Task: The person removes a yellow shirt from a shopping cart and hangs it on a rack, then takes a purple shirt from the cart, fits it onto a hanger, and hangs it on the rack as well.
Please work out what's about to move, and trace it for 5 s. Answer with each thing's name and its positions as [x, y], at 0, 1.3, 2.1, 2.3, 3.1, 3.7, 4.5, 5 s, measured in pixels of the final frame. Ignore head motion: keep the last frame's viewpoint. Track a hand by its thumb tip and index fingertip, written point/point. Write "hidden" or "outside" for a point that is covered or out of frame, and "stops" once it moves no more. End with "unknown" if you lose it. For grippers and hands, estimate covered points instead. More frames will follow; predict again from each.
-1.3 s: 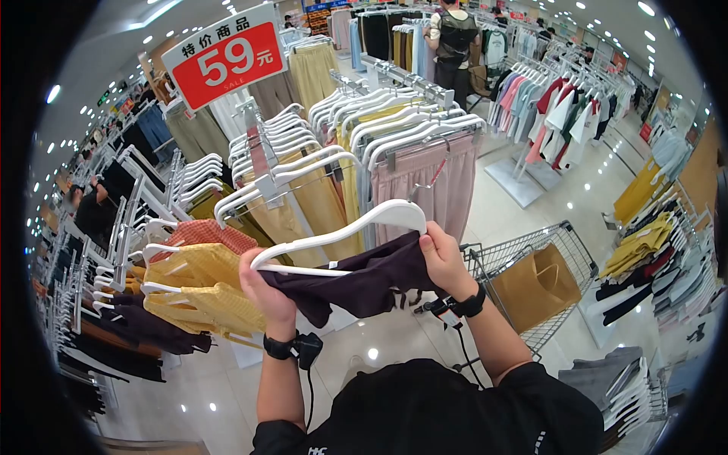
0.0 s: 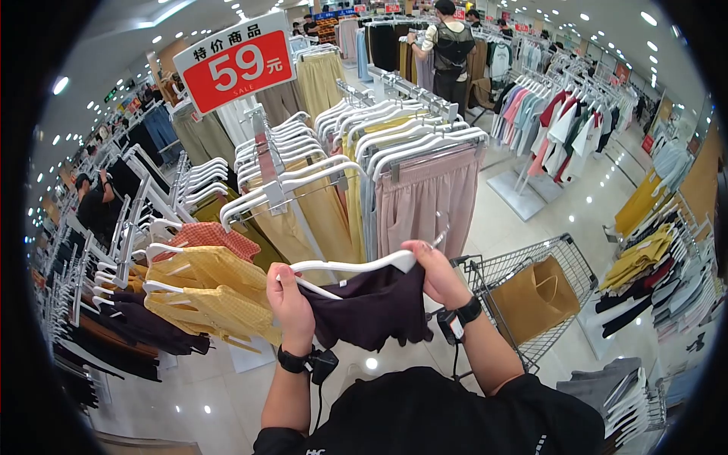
dark purple shirt: [370, 307] [390, 304] [394, 314] [378, 314] [355, 335] [354, 332] [331, 326] [349, 324]
white hanger: [389, 262] [432, 244] [404, 272] [395, 264] [353, 276] [342, 276] [305, 268] [315, 266]
left hand: [281, 266]/[293, 275] [312, 284]/[306, 283] [324, 283]/[320, 281] [323, 290]/[321, 285] [291, 311]/[289, 309] [290, 319]/[281, 311] [262, 317]/[256, 313] [272, 314]/[266, 310]
right hand: [423, 238]/[413, 246] [448, 222]/[444, 235] [416, 249]/[413, 261] [401, 244]/[396, 254] [416, 284]/[412, 276] [403, 284]/[404, 276] [398, 275]/[396, 271] [401, 264]/[411, 257]

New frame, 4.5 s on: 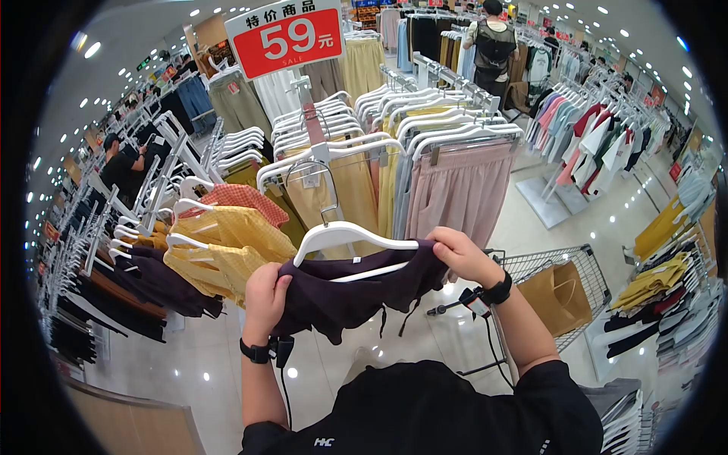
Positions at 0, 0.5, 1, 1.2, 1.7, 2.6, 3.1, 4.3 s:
dark purple shirt: [355, 296] [373, 295] [364, 294] [364, 295] [369, 291] [256, 341] [165, 338] [146, 291]
white hanger: [339, 234] [350, 233] [355, 227] [351, 230] [363, 220] [213, 300] [126, 284] [122, 268]
left hand: [289, 276]/[284, 272] [300, 274]/[295, 270] [301, 267]/[302, 265] [296, 264]/[296, 265] [300, 273]/[296, 260] [188, 345]/[187, 345] [163, 392]/[162, 391] [263, 421]/[263, 422]
right hand: [430, 249]/[427, 247] [436, 238]/[447, 232] [425, 247]/[432, 236] [423, 248]/[430, 238] [429, 245]/[437, 235] [260, 303]/[262, 293] [148, 286]/[152, 283] [231, 329]/[232, 318]

